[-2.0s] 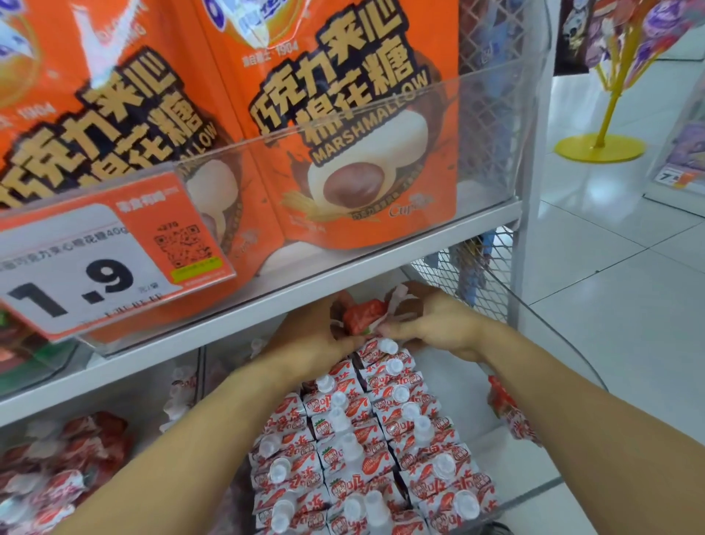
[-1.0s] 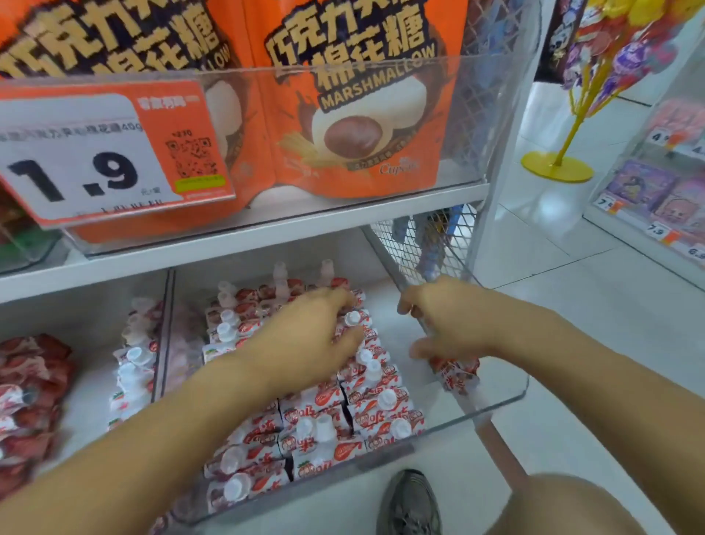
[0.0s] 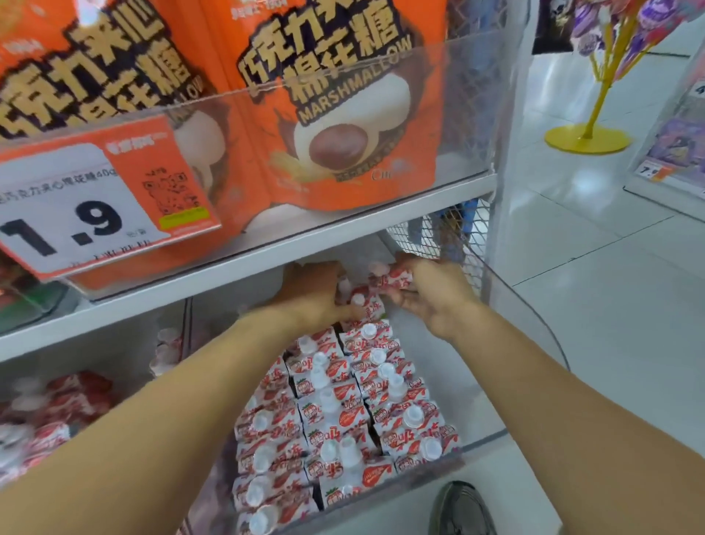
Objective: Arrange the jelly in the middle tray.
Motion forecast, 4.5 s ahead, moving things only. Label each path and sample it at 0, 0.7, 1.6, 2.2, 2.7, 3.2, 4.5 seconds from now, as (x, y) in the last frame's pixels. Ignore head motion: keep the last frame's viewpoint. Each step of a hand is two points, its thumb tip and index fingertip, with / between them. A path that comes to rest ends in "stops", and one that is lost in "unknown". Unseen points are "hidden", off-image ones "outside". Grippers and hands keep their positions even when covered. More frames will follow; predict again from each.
red and white jelly pouch: (362, 306) (364, 305) (355, 304) (351, 295) (348, 294) (351, 287) (353, 304)
red and white jelly pouch: (392, 279) (367, 276) (368, 276) (358, 282) (352, 280) hidden (349, 292)
left hand: (369, 310)/(345, 284) (365, 314)/(363, 297) (359, 311)/(357, 294) (356, 276)/(357, 286) (353, 290)/(348, 290) (362, 289)/(356, 262) (407, 423)/(365, 408)
right hand: (388, 264)/(387, 262) (368, 260)/(366, 264) (361, 279)/(356, 276) (354, 314)/(363, 307) (357, 297)/(366, 288) (368, 299)/(358, 287) (394, 445)/(387, 362)

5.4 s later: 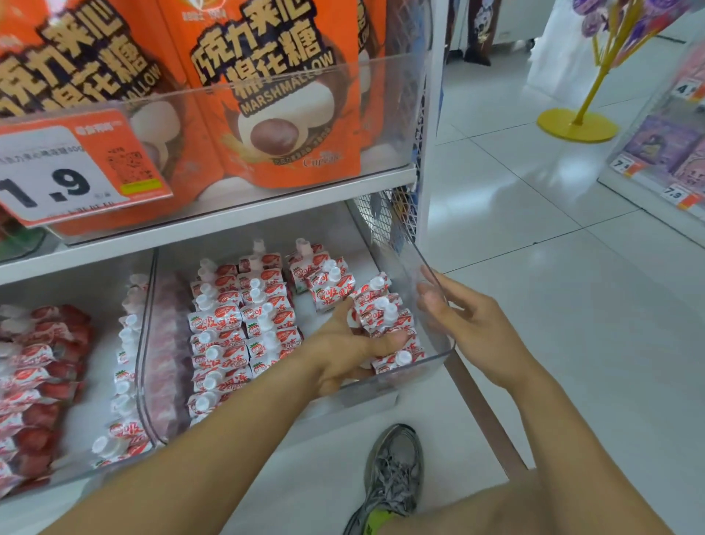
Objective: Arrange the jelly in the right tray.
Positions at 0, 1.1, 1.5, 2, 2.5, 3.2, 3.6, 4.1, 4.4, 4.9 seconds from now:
red and white jelly pouch: (310, 269) (310, 269) (310, 269) (310, 269) (310, 269) (310, 269) (310, 269) (315, 268) (321, 271) (344, 252)
red and white jelly pouch: (307, 258) (307, 258) (307, 258) (307, 258) (307, 258) (307, 258) (307, 258) (316, 255) (323, 255) (346, 242)
pair of red and white jelly pouches: (332, 282) (341, 272) (335, 271) (338, 272) (336, 274) (358, 257) (368, 259) (358, 268) (363, 277) (362, 281)
left hand: (403, 343)/(378, 309) (347, 269)/(322, 282) (337, 262)/(325, 288) (352, 268)/(323, 278) (348, 266)/(314, 283) (353, 259)/(342, 268) (370, 265)/(350, 260) (321, 276)/(313, 232) (327, 252)/(311, 247) (349, 255)/(341, 243)
right hand: (426, 296)/(418, 267) (423, 291)/(418, 271) (421, 293)/(419, 273) (420, 293)/(420, 272) (415, 296)/(421, 272) (414, 300)/(421, 272) (412, 300)/(417, 274) (360, 261)/(338, 239) (363, 281)/(362, 259) (374, 265)/(373, 262)

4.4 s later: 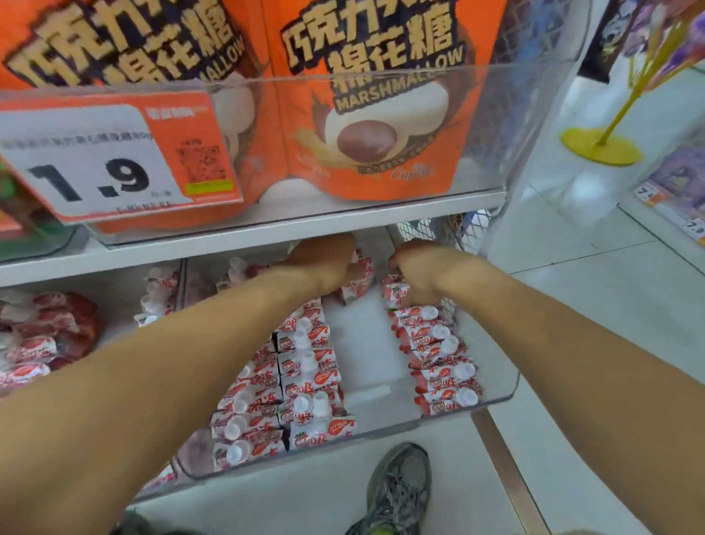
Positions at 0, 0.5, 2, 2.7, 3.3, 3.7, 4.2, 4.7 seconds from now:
red and white jelly pouch: (357, 282) (384, 264) (406, 262) stops
red and white jelly pouch: (357, 264) (385, 253) (403, 249) (398, 252) stops
pair of red and white jelly pouches: (397, 291) (399, 298) (416, 288) stops
row of red and white jelly pouches: (307, 362) (307, 362) (307, 362) (307, 362) (307, 362) (302, 354) (315, 358) (316, 350)
left hand: (366, 263)/(349, 255) (390, 269)/(382, 255) (427, 246)/(389, 251) (407, 279)/(395, 308) (328, 388)/(316, 356) (299, 429)/(293, 399) (337, 399)/(310, 384) (342, 356)/(312, 351)
right hand: (402, 299)/(400, 274) (419, 284)/(419, 281) (478, 327)/(471, 295) (479, 323)/(471, 291) (430, 333)/(437, 315) (315, 423)/(311, 357) (335, 415)/(345, 338) (349, 379)/(359, 326)

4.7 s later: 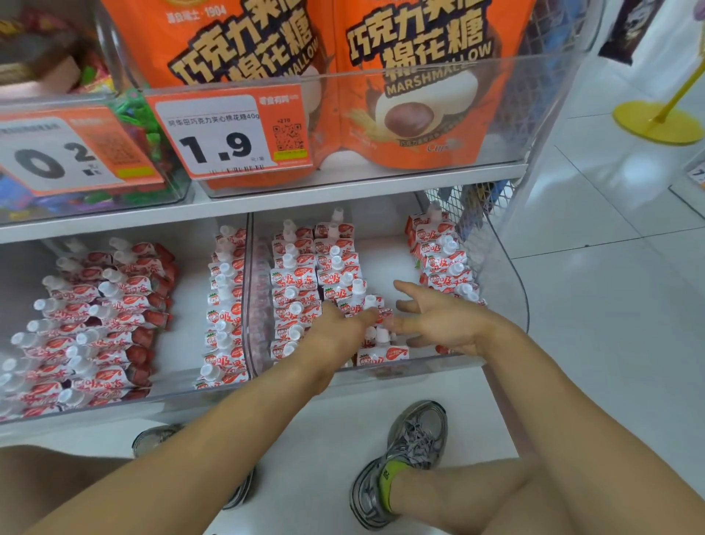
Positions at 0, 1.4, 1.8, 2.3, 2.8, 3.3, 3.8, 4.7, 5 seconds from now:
row of red and white jelly pouches: (355, 296) (368, 296) (371, 298) (370, 301) (375, 300) (376, 299) (375, 294) (377, 290) (375, 288)
left hand: (376, 303)/(349, 300) (364, 232)/(325, 237) (363, 228)/(342, 226) (364, 227)/(345, 228) (370, 225)/(354, 229) (367, 228)/(344, 229) (368, 269)/(356, 272) (399, 301)/(400, 317) (395, 303)/(381, 319)
right hand: (380, 321)/(390, 283) (364, 228)/(361, 226) (370, 231)/(372, 220) (372, 222)/(366, 225) (383, 229)/(383, 227) (375, 235)/(375, 226) (380, 260)/(383, 244) (388, 307)/(389, 297) (388, 307)/(382, 314)

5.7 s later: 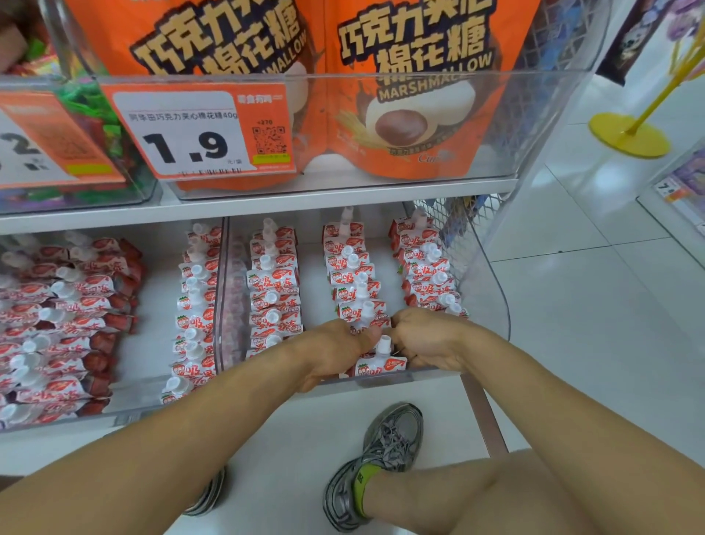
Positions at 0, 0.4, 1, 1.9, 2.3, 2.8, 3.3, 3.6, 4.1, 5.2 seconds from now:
left hand: (382, 322)/(371, 347) (375, 354)/(348, 362) (364, 360)/(343, 336) (372, 363)/(382, 344) (246, 315)/(231, 270) (233, 318)/(229, 275) (231, 318)/(231, 276) (234, 319)/(234, 286) (354, 281)/(360, 294) (333, 231)/(335, 227)
right hand: (389, 344)/(381, 356) (376, 328)/(387, 348) (386, 333)/(394, 338) (386, 337)/(393, 343) (339, 278)/(333, 259) (270, 233)/(266, 233) (271, 237)/(284, 235) (256, 289)/(291, 292) (368, 281)/(371, 280) (358, 229)/(361, 220)

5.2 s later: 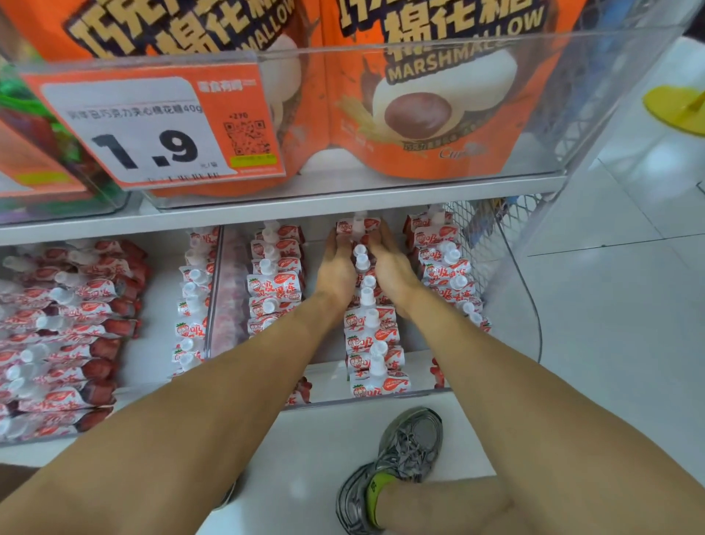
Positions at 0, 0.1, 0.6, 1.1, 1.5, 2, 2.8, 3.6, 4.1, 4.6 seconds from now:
row of red and white jelly pouches: (369, 307) (370, 307) (369, 305) (369, 300) (368, 298) (368, 302) (370, 301) (350, 312) stops
row of red and white jelly pouches: (194, 309) (194, 309) (194, 309) (194, 309) (194, 309) (194, 309) (194, 309) (191, 322) (211, 316) (203, 318)
left hand: (345, 232)/(348, 226) (347, 233)/(348, 227) (352, 284)/(354, 275) (364, 296)/(349, 289) (371, 300)/(337, 297) (360, 303)/(335, 294) (352, 233)/(344, 231) (196, 326)/(191, 307) (182, 235)/(202, 236) (169, 272)/(199, 272)
right hand: (373, 229)/(376, 217) (373, 230)/(377, 217) (382, 271)/(376, 260) (372, 282)/(373, 273) (376, 291)/(392, 279) (378, 257)/(385, 260) (367, 225)/(349, 239) (197, 324)/(200, 264) (216, 322)/(205, 268) (213, 328)/(206, 267)

